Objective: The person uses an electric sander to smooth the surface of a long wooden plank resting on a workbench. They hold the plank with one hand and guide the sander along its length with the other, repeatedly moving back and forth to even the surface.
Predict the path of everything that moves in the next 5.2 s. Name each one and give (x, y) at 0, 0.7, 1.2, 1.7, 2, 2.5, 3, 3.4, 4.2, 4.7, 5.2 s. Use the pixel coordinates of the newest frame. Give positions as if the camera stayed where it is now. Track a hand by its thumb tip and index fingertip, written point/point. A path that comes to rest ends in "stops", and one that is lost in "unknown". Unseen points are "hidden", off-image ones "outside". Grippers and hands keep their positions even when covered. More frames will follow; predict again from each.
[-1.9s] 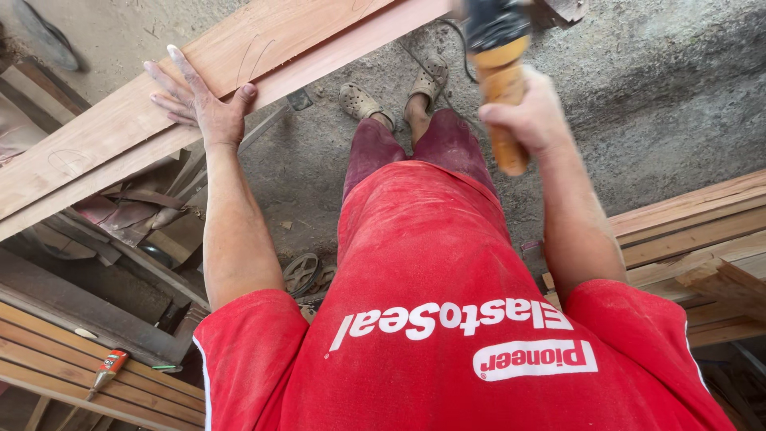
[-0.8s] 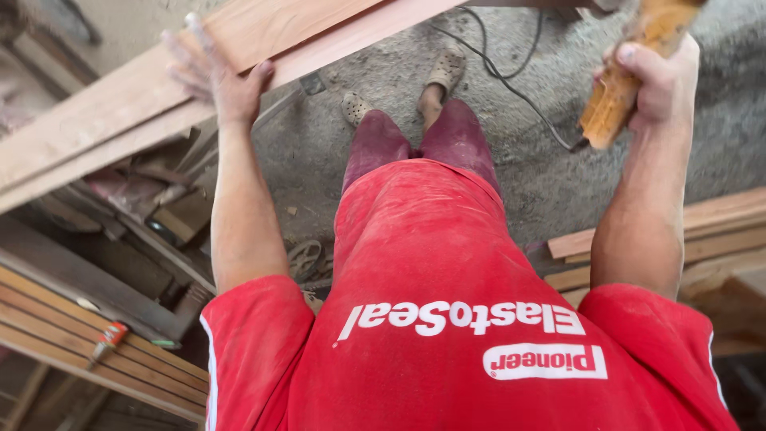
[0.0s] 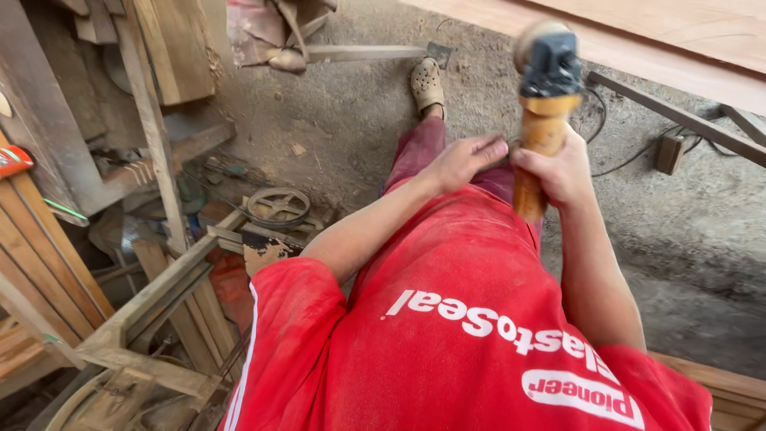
yellow and black electric sander: (546, 117) (455, 90) (376, 65) (565, 122) (522, 105) (554, 107) (636, 133) (481, 88) (603, 119) (576, 106) (382, 44)
left hand: (504, 144)/(502, 127) (445, 108)/(459, 125) (370, 83)/(399, 100) (560, 137)/(537, 159) (508, 119)/(509, 137) (542, 118)/(545, 136) (626, 143)/(590, 164) (469, 100)/(488, 113) (595, 132)/(584, 153) (569, 122)/(562, 137) (373, 60)/(413, 77)
right hand: (517, 151)/(528, 124) (426, 124)/(436, 102) (365, 105)/(380, 80) (537, 150)/(546, 134) (495, 137)/(507, 111) (527, 137)/(539, 113) (602, 154)/(610, 138) (460, 119)/(473, 93) (578, 145)/(589, 125) (550, 138)/(558, 120) (373, 84)/(382, 60)

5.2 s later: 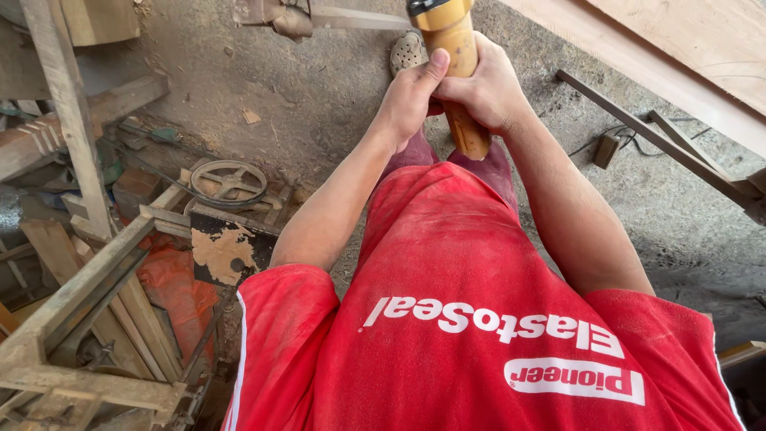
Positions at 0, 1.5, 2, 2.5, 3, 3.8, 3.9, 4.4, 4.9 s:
yellow and black electric sander: (449, 36) (650, 150) (648, 140) (607, 124) (699, 185) (695, 201) (699, 214) (635, 152) (689, 207)
left hand: (441, 57)/(466, 76) (646, 158)/(612, 164) (646, 150)/(608, 155) outside (555, 5)/outside outside outside (558, 1)/outside outside
right hand: (437, 85)/(445, 55) (633, 170)/(640, 153) (630, 161)/(638, 141) (585, 152)/(597, 129) (675, 191)/(673, 179) (681, 206)/(680, 193) (694, 211)/(689, 199) (618, 177)/(624, 156) (680, 210)/(677, 197)

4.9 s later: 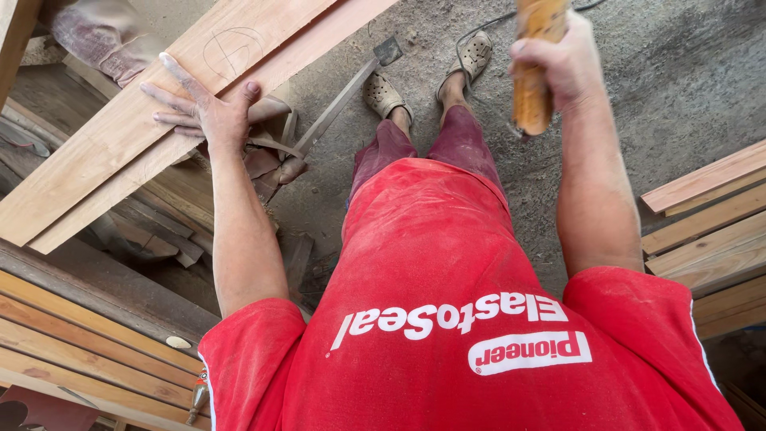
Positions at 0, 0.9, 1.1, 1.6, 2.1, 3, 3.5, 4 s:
yellow and black electric sander: (541, 24) (546, 17) (605, 5) (539, 26) (479, 70) (562, 30) (531, 41) (562, 30)
left hand: (259, 90)/(167, 60) (312, 66)/(218, 8) (305, 74)/(214, 16) (309, 90)/(220, 29) (306, 84)/(226, 41) (283, 76)/(220, 48) stops
right hand: (520, 51)/(525, 26) (527, 57)/(530, 27) (574, 36)/(574, 10) (532, 75)/(532, 41) (485, 116)/(482, 86) (551, 78)/(550, 42) (528, 90)/(528, 55) (541, 77)/(544, 47)

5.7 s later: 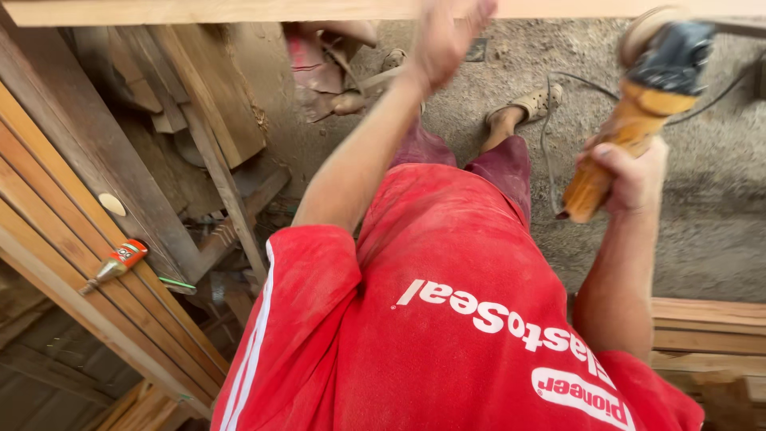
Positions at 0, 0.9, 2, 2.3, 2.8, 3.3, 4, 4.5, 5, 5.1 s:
yellow and black electric sander: (640, 114) (361, 74) (451, 72) (346, 67) (474, 78) (383, 66) (446, 66) (526, 61) (391, 49) (417, 53)
left hand: (485, 12)/outside (355, 92)/(395, 99) (443, 86)/(466, 106) (332, 84)/(376, 91) (467, 91)/(477, 112) (372, 80)/(409, 89) (439, 81)/(462, 97) (520, 74)/(514, 101) (384, 65)/(419, 80) (409, 66)/(433, 87)
right hand: (605, 153)/(606, 131) (337, 114)/(344, 84) (426, 111)/(434, 80) (336, 108)/(347, 72) (446, 109)/(455, 84) (367, 103)/(383, 72) (431, 106)/(441, 74) (495, 90)/(503, 70) (375, 88)/(387, 63) (393, 89)/(400, 64)

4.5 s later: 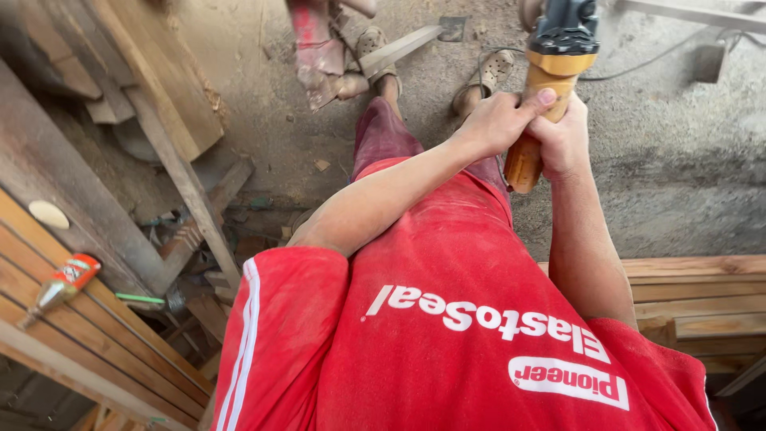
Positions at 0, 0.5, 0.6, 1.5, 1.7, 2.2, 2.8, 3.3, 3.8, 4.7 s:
yellow and black electric sander: (553, 79) (419, 62) (446, 67) (414, 60) (374, 52) (360, 52) (569, 84) (536, 77) outside outside
left hand: (549, 93)/(529, 114) (416, 79)/(439, 92) (440, 81)/(451, 99) (408, 78)/(426, 99) (369, 73)/(399, 88) (349, 67)/(386, 72) (569, 96)/(546, 118) (516, 84)/(494, 108) outside outside
right hand: (526, 108)/(531, 87) (405, 103)/(415, 75) (423, 104)/(428, 77) (389, 99)/(396, 72) (359, 97)/(363, 66) (346, 94)/(357, 63) (549, 114)/(554, 90) (529, 116)/(540, 81) (752, 135)/(749, 118) outside

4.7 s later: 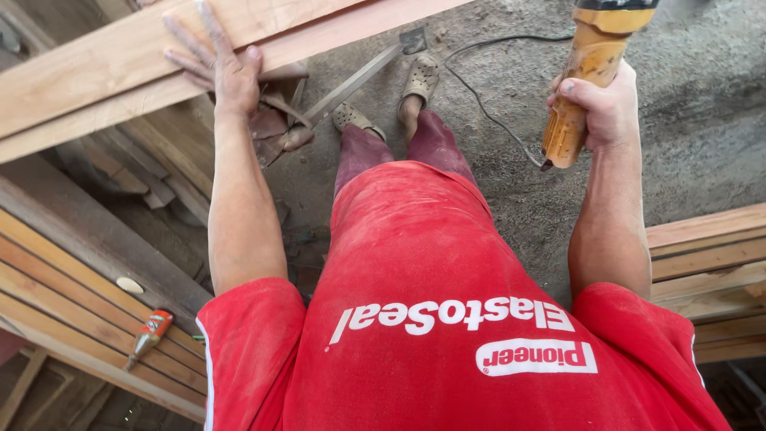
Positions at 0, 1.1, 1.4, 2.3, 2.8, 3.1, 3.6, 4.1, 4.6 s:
yellow and black electric sander: (601, 46) (507, 57) (441, 82) (158, 187) (275, 140) (371, 96) (219, 165) (302, 126) (450, 68)
left hand: (254, 57)/(203, 12) (254, 59)/(230, 38) (249, 79)/(230, 75) (151, 207)/(195, 192) (272, 160)/(312, 157) (372, 116)/(398, 126) (217, 182)/(256, 167) (299, 142)/(335, 136) (445, 85)/(458, 98)
right hand: (562, 88)/(566, 64) (490, 104)/(495, 79) (430, 125)/(434, 105) (159, 219)/(169, 193) (267, 179)/(273, 154) (358, 136)/(363, 111) (219, 198)/(226, 167) (290, 165)/(298, 135) (425, 110)/(433, 86)

